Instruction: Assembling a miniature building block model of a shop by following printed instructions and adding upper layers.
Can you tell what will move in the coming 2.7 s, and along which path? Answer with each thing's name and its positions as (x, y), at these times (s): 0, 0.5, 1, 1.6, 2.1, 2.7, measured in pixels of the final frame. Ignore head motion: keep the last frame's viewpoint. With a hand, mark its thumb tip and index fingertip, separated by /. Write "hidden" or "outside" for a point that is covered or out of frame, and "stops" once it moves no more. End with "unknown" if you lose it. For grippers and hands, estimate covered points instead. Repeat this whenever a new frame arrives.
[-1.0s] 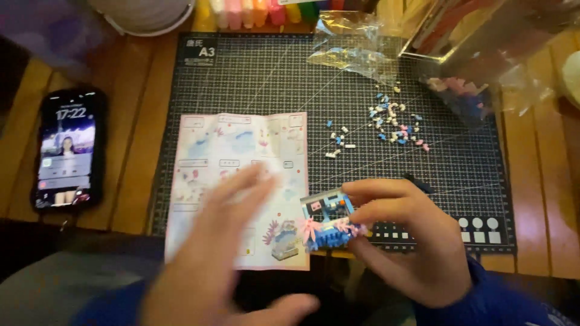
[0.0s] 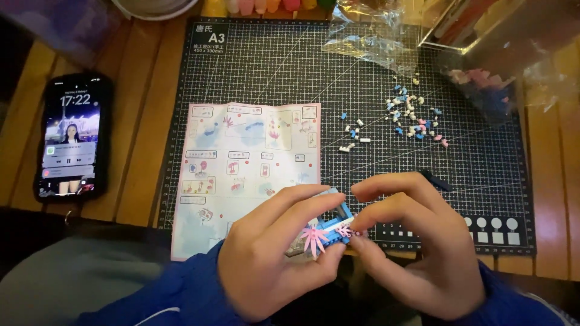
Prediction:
blue and pink miniature block shop model: (326, 226) (320, 227) (318, 224) (317, 223) (317, 213) (326, 212)
left hand: (336, 238)/(339, 198) (337, 238)/(338, 198) (337, 234)/(341, 201) (338, 233)/(345, 204) (334, 224)/(327, 214) (337, 235)/(334, 221)
right hand: (357, 236)/(357, 231) (351, 227)/(353, 225) (348, 222)/(347, 219) (345, 224)/(343, 219) (348, 219)/(346, 214) (347, 243)/(346, 195)

